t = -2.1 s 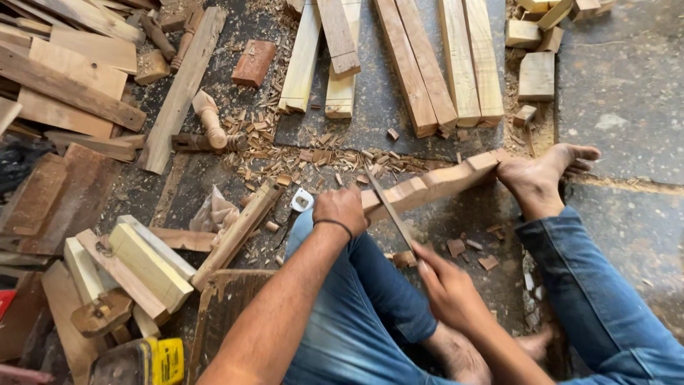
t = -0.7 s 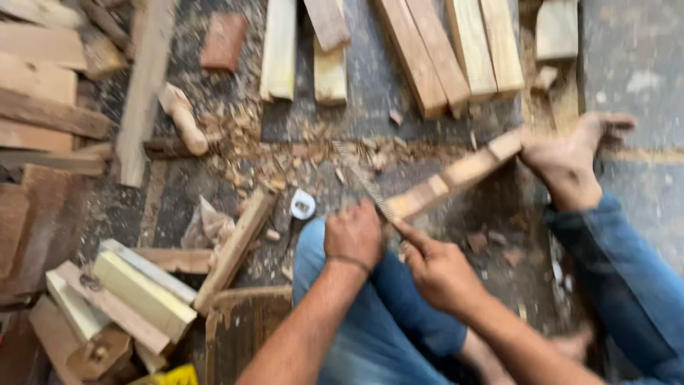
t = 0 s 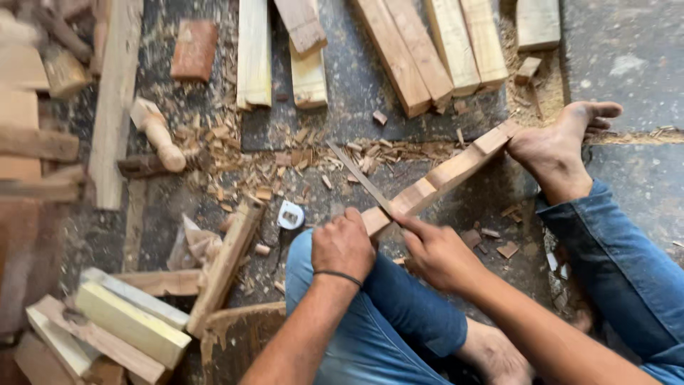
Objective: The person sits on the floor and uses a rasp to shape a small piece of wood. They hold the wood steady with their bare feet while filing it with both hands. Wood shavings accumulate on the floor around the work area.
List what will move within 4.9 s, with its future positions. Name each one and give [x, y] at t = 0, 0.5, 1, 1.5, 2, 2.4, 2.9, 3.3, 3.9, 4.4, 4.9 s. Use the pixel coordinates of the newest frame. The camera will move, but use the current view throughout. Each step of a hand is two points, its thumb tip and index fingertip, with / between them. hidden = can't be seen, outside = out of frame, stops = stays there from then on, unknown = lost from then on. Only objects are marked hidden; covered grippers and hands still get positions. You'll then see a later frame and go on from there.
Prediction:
long metal rasp: [370, 187] [405, 255] [417, 243] [382, 177] [389, 183] [402, 188] [406, 243] [407, 256] [408, 200] [373, 172] [375, 179]
wavy carved wood piece: [430, 185] [423, 213] [434, 192] [434, 184] [428, 169] [425, 166] [422, 198] [414, 209] [421, 203] [426, 173] [417, 180]
left hand: [358, 230]/[353, 227] [361, 231]/[356, 227] [363, 230]/[356, 223] [368, 233]/[354, 223] [367, 226]/[356, 216] [369, 226]/[355, 211] [360, 222]/[354, 213] [359, 225]/[353, 220] [351, 224]/[344, 216] [355, 220]/[353, 217] [353, 217]/[352, 217]
right hand: [417, 249]/[409, 229] [442, 291]/[430, 260] [444, 287]/[433, 260] [423, 237]/[415, 217] [427, 242]/[419, 224] [442, 255]/[432, 230] [448, 291]/[438, 258] [455, 303]/[439, 262] [453, 250]/[444, 228] [414, 234]/[405, 214] [416, 238]/[408, 218]

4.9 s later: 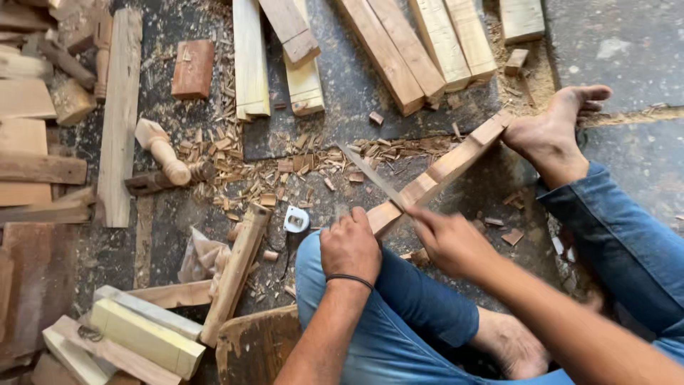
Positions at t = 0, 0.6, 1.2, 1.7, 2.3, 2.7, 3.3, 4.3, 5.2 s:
long metal rasp: [383, 184] [423, 240] [411, 205] [407, 214] [414, 211] [419, 219] [403, 212] [424, 200] [432, 204]
wavy carved wood piece: [425, 184] [440, 194] [441, 198] [444, 187] [444, 184] [448, 183] [442, 193] [442, 185] [441, 209]
left hand: [361, 222]/[360, 222] [366, 230]/[364, 226] [381, 242]/[365, 204] [378, 227]/[375, 221] [378, 229]/[374, 225] [378, 229]/[375, 224] [375, 230]/[373, 224] [372, 222]/[372, 223] [393, 244]/[375, 223]
right hand: [426, 243]/[418, 222] [454, 279]/[441, 255] [447, 258]/[434, 232] [449, 271]/[435, 242] [450, 265]/[439, 236] [455, 272]/[446, 247] [449, 274]/[436, 246] [455, 258]/[447, 225] [476, 267]/[469, 236]

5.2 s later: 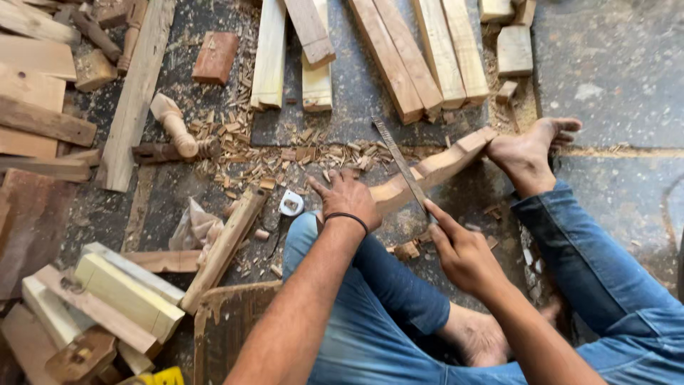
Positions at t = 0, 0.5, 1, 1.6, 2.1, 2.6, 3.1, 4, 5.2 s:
long metal rasp: [407, 175] [385, 167] [388, 148] [408, 214] [381, 149] [381, 169] [406, 141] [406, 185] [429, 168]
wavy carved wood piece: [415, 180] [415, 171] [412, 162] [407, 163] [409, 151] [403, 162] [408, 169] [410, 165] [424, 152]
left hand: [369, 208]/[355, 189] [362, 191]/[360, 191] [362, 187]/[360, 188] [359, 184]/[360, 186] [361, 176]/[361, 178] [361, 182]/[360, 182] [365, 177]/[362, 170] [365, 181]/[361, 180] [367, 179]/[365, 181]
right hand: [440, 231]/[437, 206] [412, 217]/[409, 201] [409, 209]/[407, 188] [429, 254]/[424, 222] [422, 211]/[418, 190] [409, 220]/[402, 198] [433, 184]/[429, 158] [433, 231]/[421, 194] [456, 219]/[447, 184]

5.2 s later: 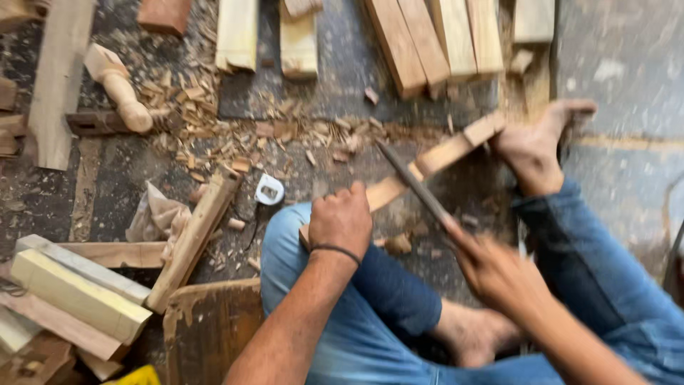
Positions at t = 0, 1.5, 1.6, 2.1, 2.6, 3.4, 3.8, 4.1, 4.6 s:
long metal rasp: [419, 189] [381, 134] [388, 169] [478, 193] [507, 242] [589, 312] [553, 261] [563, 260] [519, 270]
wavy carved wood piece: [413, 173] [391, 167] [391, 183] [400, 180] [396, 201] [378, 182] [411, 164] [420, 159] [407, 165]
left hand: [354, 206]/[352, 206] [343, 200]/[341, 199] [343, 199]/[342, 198] [344, 196]/[343, 191] [355, 239]/[334, 209] [315, 216]/[318, 184] [364, 197]/[350, 175] [368, 193]/[350, 174] [362, 200]/[338, 168]
right hand: [451, 243]/[438, 206] [426, 207]/[416, 175] [425, 222]/[415, 187] [464, 235]/[480, 196] [479, 310]/[491, 289] [505, 381]/[525, 359] [489, 324]/[504, 305] [502, 318]/[508, 294] [483, 319]/[490, 298]

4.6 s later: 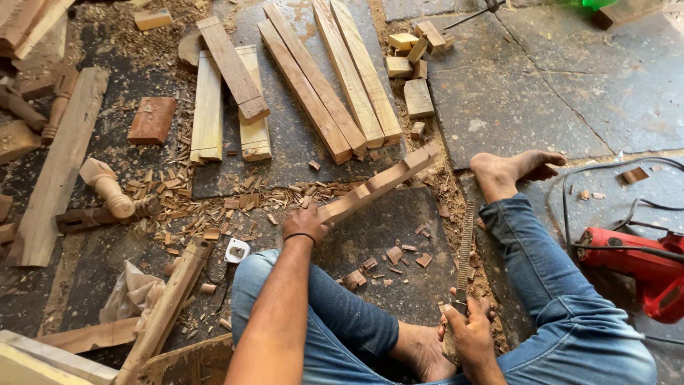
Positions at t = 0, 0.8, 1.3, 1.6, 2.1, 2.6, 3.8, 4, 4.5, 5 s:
long metal rasp: [464, 262] [456, 252] [451, 246] [454, 254] [494, 270] [464, 251] [333, 228] [328, 195] [323, 196] [344, 221]
wavy carved wood piece: [364, 194] [367, 192] [367, 201] [355, 203] [356, 210] [349, 207] [350, 198] [350, 191] [342, 195] [353, 204]
left hand: [332, 225]/[311, 203] [333, 228]/[328, 203] [321, 233]/[314, 212] [315, 239]/[305, 216] [295, 220]/[296, 216] [296, 223]/[293, 213] [306, 219]/[301, 209] [305, 219]/[302, 213] [303, 222]/[297, 211] [305, 225]/[303, 220]
right hand: [445, 310]/[449, 293] [442, 309]/[453, 296] [446, 298]/[454, 279] [440, 302]/[450, 284] [453, 334]/[475, 311] [439, 324]/[458, 296] [350, 254]/[346, 234] [350, 236]/[344, 218] [354, 229]/[349, 210] [363, 243]/[355, 224]

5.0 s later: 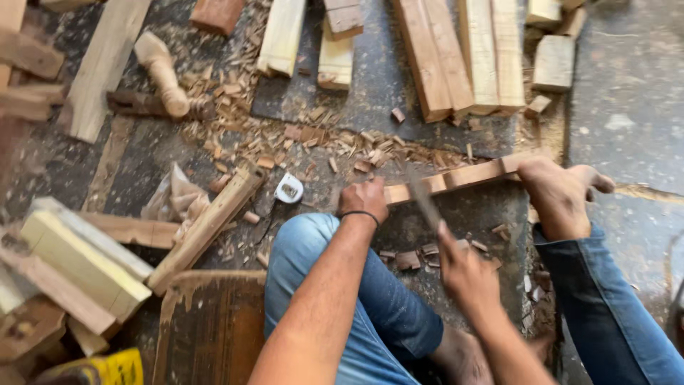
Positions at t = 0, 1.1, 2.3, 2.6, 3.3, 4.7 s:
long metal rasp: [426, 205] [471, 140] [438, 218] [441, 206] [436, 186] [432, 210]
wavy carved wood piece: [440, 183] [441, 169] [456, 186] [458, 170] [464, 163] [447, 175]
left hand: [376, 193]/[374, 184] [375, 185]/[371, 171] [394, 234]/[379, 227] [417, 188]/[403, 196] [422, 196]/[409, 195] [384, 205]/[377, 201]
right hand: [444, 238]/[441, 214] [471, 200]/[489, 173] [474, 267]/[469, 233] [474, 268]/[471, 235] [462, 233]/[457, 201] [476, 258]/[474, 229]

